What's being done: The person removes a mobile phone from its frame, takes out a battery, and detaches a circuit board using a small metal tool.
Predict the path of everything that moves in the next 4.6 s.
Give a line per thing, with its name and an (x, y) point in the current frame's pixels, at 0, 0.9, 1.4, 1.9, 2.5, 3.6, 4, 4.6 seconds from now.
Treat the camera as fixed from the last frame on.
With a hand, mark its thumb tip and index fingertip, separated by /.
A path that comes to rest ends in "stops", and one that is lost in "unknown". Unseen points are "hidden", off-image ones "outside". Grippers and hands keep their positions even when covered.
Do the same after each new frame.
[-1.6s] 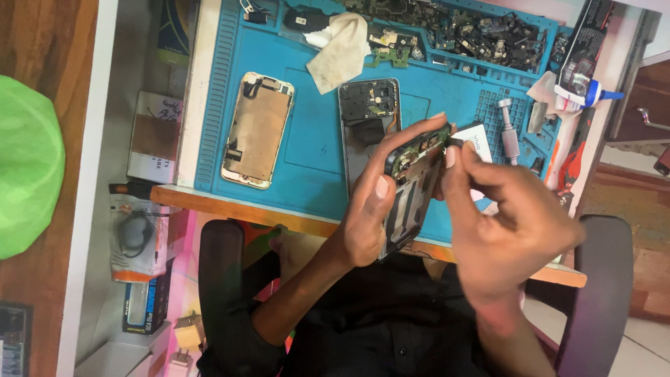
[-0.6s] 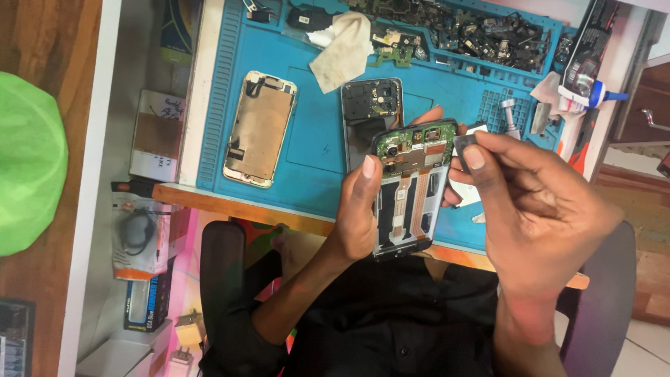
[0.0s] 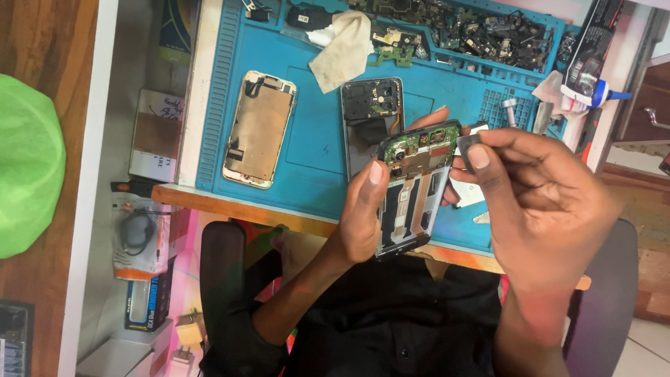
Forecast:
left hand: (374, 157)/(435, 124) (368, 147)/(438, 128) (361, 139)/(437, 125) (365, 143)/(437, 124) (360, 142)/(431, 123) (366, 148)/(431, 123) (371, 155)/(411, 139) (376, 154)/(417, 143)
right hand: (478, 149)/(488, 132) (477, 146)/(482, 131) (475, 150)/(481, 134) (472, 150)/(486, 139) (465, 146)/(467, 132) (468, 155)/(475, 139) (473, 156)/(467, 144) (458, 154)/(457, 146)

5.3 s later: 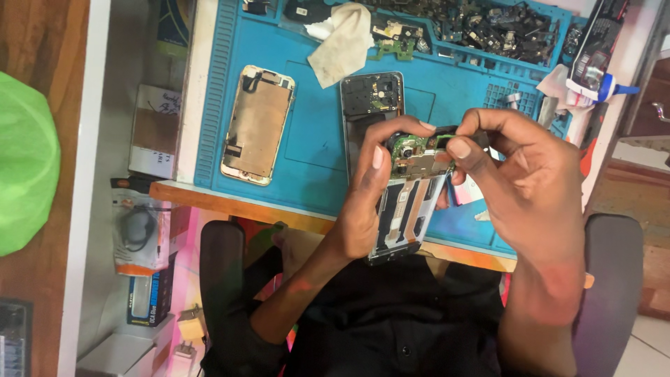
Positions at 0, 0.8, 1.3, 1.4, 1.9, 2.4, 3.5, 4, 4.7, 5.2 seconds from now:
opened phone frame with orange ribbon cables: (409, 195) (406, 197) (403, 201) (405, 200) (405, 204) (402, 201) (406, 201) (403, 202) (403, 202) (396, 192)
green phone circuit board: (425, 156) (425, 160) (416, 154) (415, 152) (418, 156) (417, 153) (422, 163) (417, 156) (421, 158) (415, 191)
small flat metal pry tool: (478, 139) (484, 144) (494, 150) (517, 150) hidden hidden hidden (488, 157) hidden hidden
left hand: (376, 148)/(420, 137) (380, 148)/(420, 139) (368, 137)/(413, 136) (365, 133)/(411, 139) (376, 141)/(418, 129) (377, 140)/(414, 132) (381, 148)/(419, 141) (375, 141)/(415, 140) (377, 140)/(416, 141) (356, 131)/(394, 129)
right hand: (455, 146)/(456, 132) (457, 152)/(459, 136) (455, 148)/(459, 121) (469, 137)/(473, 118) (420, 174)/(440, 128) (420, 170)/(445, 130) (447, 158)/(457, 134) (449, 149)/(446, 141) (427, 177)/(444, 139) (444, 182)/(453, 174)

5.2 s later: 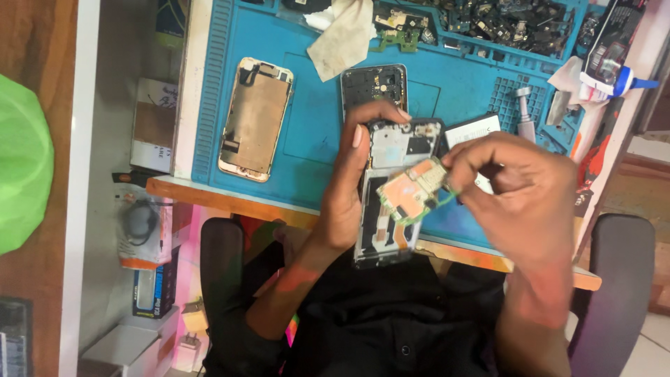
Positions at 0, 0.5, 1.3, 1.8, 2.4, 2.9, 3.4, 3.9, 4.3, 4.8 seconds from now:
green phone circuit board: (417, 190) (411, 202) (409, 206) (414, 179) (414, 207) (426, 173) (426, 189) (423, 185) (414, 163) (412, 158)
left hand: (354, 128)/(394, 126) (357, 137)/(399, 135) (357, 136)/(397, 128) (355, 136)/(400, 131) (362, 138)/(405, 140) (372, 147)/(419, 134) (398, 165)/(404, 126) (390, 146)/(411, 124) (369, 137)/(413, 126) (371, 136)/(410, 120)
right hand: (447, 180)/(456, 172) (445, 191)/(457, 170) (443, 201)/(452, 191) (456, 154)/(462, 153) (459, 209)/(459, 205) (455, 164)/(477, 149) (475, 158)/(476, 171) (456, 160)/(468, 152) (449, 149)/(460, 133) (445, 145)/(456, 128)

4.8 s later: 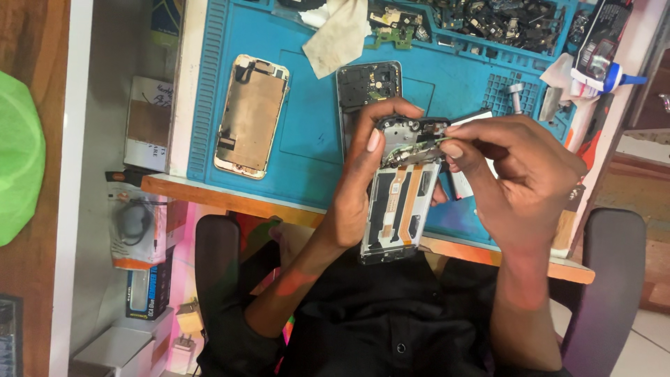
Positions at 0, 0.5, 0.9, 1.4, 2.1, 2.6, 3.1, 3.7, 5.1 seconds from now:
opened phone frame with orange ribbon cables: (402, 190) (404, 189) (404, 191) (413, 194) (417, 192) (438, 177) (435, 180) (426, 174) (414, 166)
green phone circuit board: (415, 153) (415, 144) (413, 146) (428, 152) (432, 150) (459, 134) (453, 141) (438, 130) (423, 120)
small flat metal pry tool: hidden hidden hidden hidden hidden hidden (495, 160) hidden (463, 152)
left hand: (373, 130)/(412, 115) (372, 130)/(411, 119) (377, 135)/(426, 108) (416, 160)/(415, 100) (393, 148)/(420, 120) (409, 155)/(420, 121) (410, 158)/(410, 126) (398, 148)/(399, 116) (404, 147)/(391, 114)
right hand: (447, 139)/(458, 123) (449, 135)/(457, 121) (439, 137)/(452, 114) (436, 147)/(436, 120) (431, 148)/(441, 125) (461, 129)/(476, 100) (445, 145)/(465, 119) (468, 137)/(459, 102) (442, 148)/(456, 83)

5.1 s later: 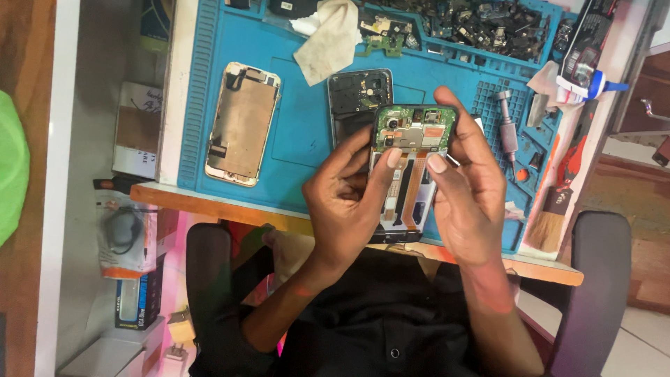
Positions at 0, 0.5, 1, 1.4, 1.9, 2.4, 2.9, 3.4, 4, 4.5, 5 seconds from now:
opened phone frame with orange ribbon cables: (405, 174) (404, 174) (405, 174) (419, 179) (404, 181) (399, 177) (399, 176) (399, 182) (379, 196) stops
green phone circuit board: (414, 129) (409, 126) (411, 127) (427, 146) (409, 142) (403, 136) (402, 133) (405, 139) (377, 161) stops
left hand: (395, 156)/(381, 123) (387, 152)/(377, 119) (391, 152)/(381, 119) (403, 171)/(389, 133) (414, 177)/(390, 139) (412, 169)/(417, 159) (404, 167)/(424, 154) (411, 170)/(381, 114) (403, 172)/(387, 133) (399, 172)/(388, 133) (399, 172)/(390, 137)
right hand: (432, 157)/(445, 93) (442, 166)/(447, 97) (445, 159)/(444, 111) (465, 167)/(458, 138) (444, 168)/(435, 128) (443, 164)/(434, 119) (446, 161)/(437, 119) (437, 164)/(431, 127) (413, 184)/(406, 145) (417, 181)/(407, 140) (412, 182)/(408, 140)

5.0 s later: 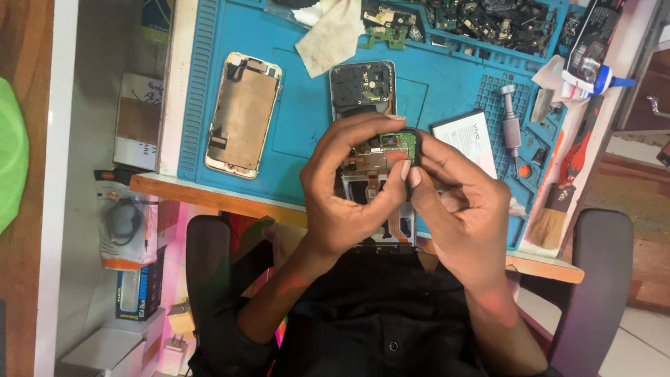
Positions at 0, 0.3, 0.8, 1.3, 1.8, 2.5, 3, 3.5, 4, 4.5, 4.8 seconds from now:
green phone circuit board: (380, 153) (384, 157) (388, 162) (383, 162) (381, 161) (383, 163) (383, 164) (386, 165) (383, 165) (383, 166) (385, 170)
left hand: (402, 165)/(393, 130) (399, 165)/(397, 135) (407, 176)/(406, 141) (404, 175)/(402, 141) (408, 176)/(401, 138) (403, 180)/(404, 141) (407, 178)/(403, 141) (405, 180)/(407, 144) (405, 181)/(404, 143) stops
right hand: (414, 176)/(411, 133) (415, 174)/(415, 135) (417, 181)/(420, 142) (417, 183)/(418, 142) (418, 184)/(416, 141) (413, 184)/(419, 142) stops

